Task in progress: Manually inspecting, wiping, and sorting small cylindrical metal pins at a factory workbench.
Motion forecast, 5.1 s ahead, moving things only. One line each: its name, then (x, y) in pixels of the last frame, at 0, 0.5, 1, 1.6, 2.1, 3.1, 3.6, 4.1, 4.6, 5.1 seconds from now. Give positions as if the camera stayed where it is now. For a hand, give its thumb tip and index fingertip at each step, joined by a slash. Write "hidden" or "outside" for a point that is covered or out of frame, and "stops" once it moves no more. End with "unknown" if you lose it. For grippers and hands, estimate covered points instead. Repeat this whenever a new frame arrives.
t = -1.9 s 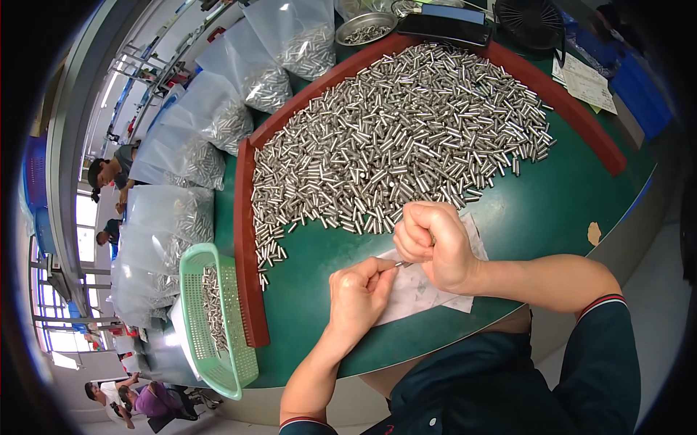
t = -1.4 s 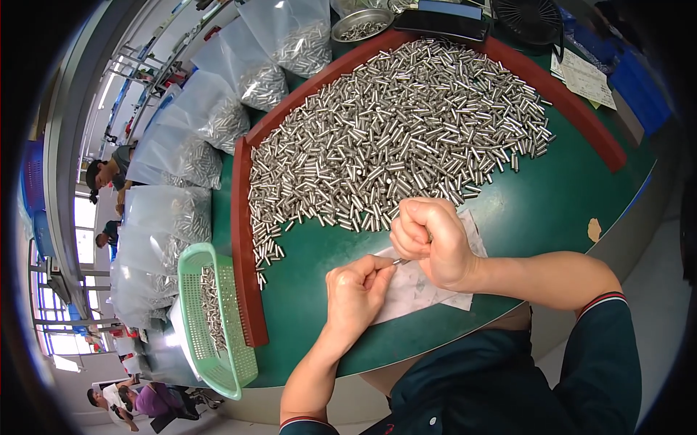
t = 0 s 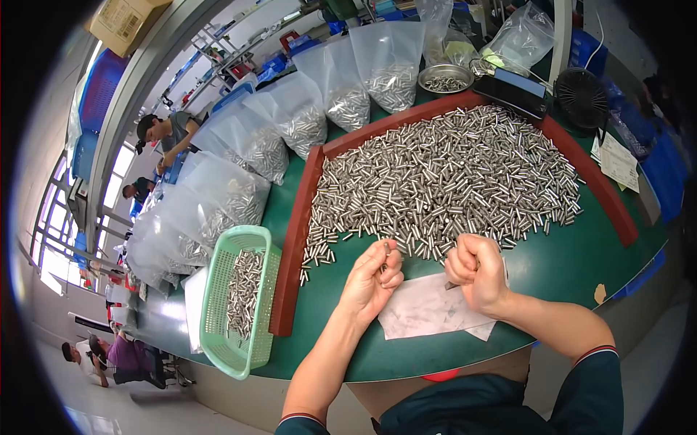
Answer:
small cylindrical metal pin: hidden hidden hidden (386, 243) (386, 250) (371, 243) hidden hidden hidden hidden
left hand: (377, 246)/(388, 245) (252, 265)/(248, 261) (343, 241)/(341, 236) (381, 248)/(382, 240) (383, 253)/(382, 248) (363, 242)/(376, 239) (354, 238)/(370, 238) (357, 238)/(360, 227) (361, 238)/(352, 235) (368, 245)/(372, 236)

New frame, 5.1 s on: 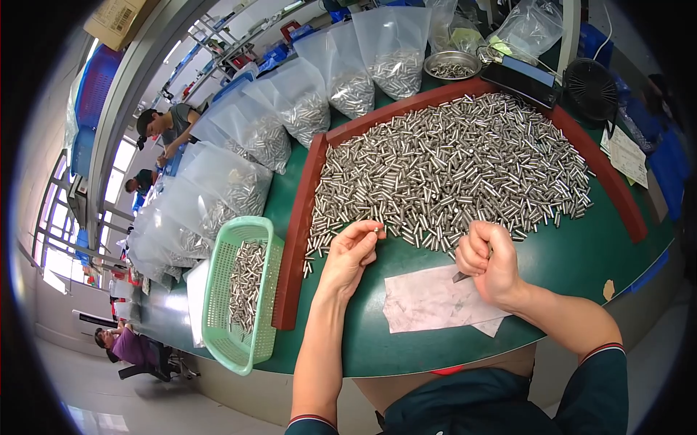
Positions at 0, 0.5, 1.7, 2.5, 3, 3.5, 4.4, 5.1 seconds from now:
small cylindrical metal pin: (378, 232) (387, 240) (442, 282) (438, 271) (422, 261) (421, 259) hidden hidden
left hand: (373, 235)/(377, 226) (385, 244)/(388, 238) (435, 285)/(434, 281) (431, 277)/(428, 273) (424, 266)/(422, 256) (424, 265)/(420, 256) (366, 232)/(368, 226) (395, 247)/(398, 248)

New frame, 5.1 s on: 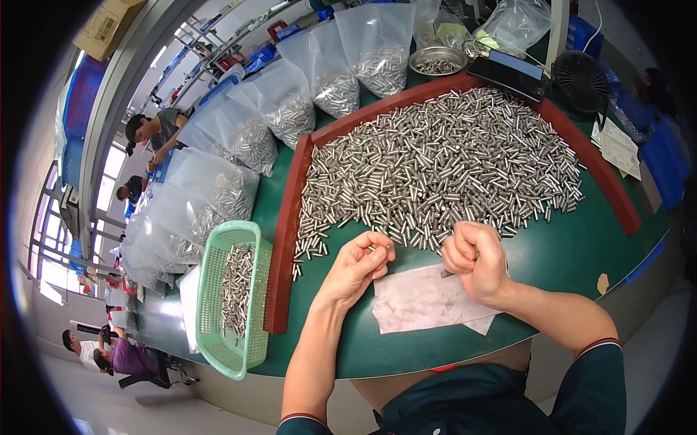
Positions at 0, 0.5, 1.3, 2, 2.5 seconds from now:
small cylindrical metal pin: (389, 247) (387, 248) (427, 283) stops
left hand: (382, 248)/(385, 248) (384, 249)/(389, 249) (424, 290)/(414, 287) (425, 287)/(415, 288) (422, 281)/(413, 282)

